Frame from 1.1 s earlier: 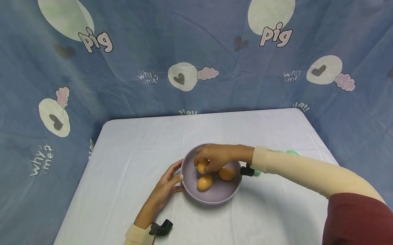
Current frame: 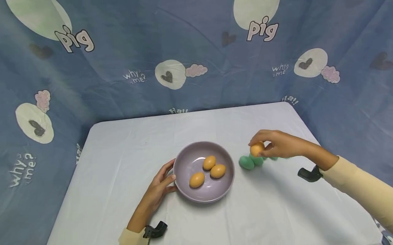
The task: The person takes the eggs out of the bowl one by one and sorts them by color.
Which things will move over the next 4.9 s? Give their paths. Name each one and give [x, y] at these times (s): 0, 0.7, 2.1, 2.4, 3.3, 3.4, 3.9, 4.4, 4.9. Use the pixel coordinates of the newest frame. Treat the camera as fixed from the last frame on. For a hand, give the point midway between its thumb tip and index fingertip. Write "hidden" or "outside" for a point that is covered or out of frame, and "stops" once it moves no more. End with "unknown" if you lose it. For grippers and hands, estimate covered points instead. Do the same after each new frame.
orange egg: [257, 149] [262, 177] [262, 183] stops
right hand: [248, 152] [254, 179] [251, 182] [250, 169] [209, 151] [204, 153] [189, 166] [189, 180] [189, 185]

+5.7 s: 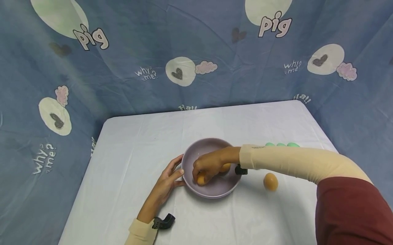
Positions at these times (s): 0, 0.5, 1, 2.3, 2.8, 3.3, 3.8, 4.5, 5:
orange egg: [202, 179] [205, 171] [223, 157] [275, 157] [283, 168] [283, 175] [283, 176] stops
right hand: [195, 182] [199, 172] [217, 160] [265, 159] [273, 168] [274, 174] [273, 174] [266, 153] [241, 145]

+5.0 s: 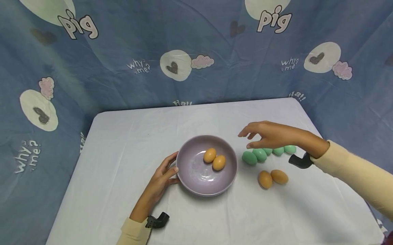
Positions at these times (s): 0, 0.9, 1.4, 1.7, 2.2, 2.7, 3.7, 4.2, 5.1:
orange egg: [210, 155] [210, 155] [210, 155] [210, 155] [209, 158] [208, 158] [208, 154] [230, 143] [285, 158]
right hand: [237, 143] [205, 146] [198, 151] [199, 155] [198, 157] [199, 160] [202, 154] [221, 148] [273, 159]

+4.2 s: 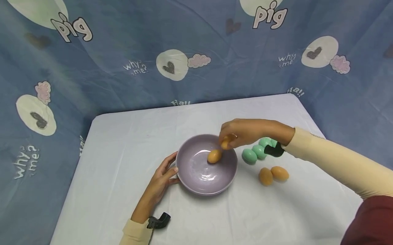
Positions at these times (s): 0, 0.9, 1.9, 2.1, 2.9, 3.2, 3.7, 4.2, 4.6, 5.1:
orange egg: [227, 142] [284, 156] [284, 164] stops
right hand: [219, 147] [271, 156] [272, 163] [273, 163] [274, 148] [263, 141] [230, 142] [208, 148] [204, 153] [203, 157]

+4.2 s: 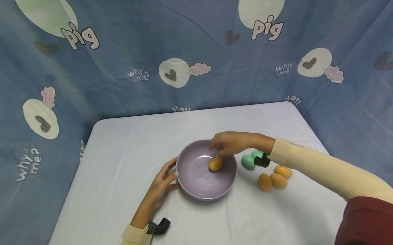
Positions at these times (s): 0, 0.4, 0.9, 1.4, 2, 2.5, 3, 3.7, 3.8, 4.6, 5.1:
orange egg: [216, 164] [216, 164] [216, 164] [213, 165] [213, 165] [212, 163] [246, 145] [284, 149] [286, 151] [287, 159] [286, 161]
right hand: [209, 153] [204, 157] [203, 161] [202, 165] [202, 166] [203, 164] [235, 146] [273, 147] [274, 149] [275, 158] [274, 160]

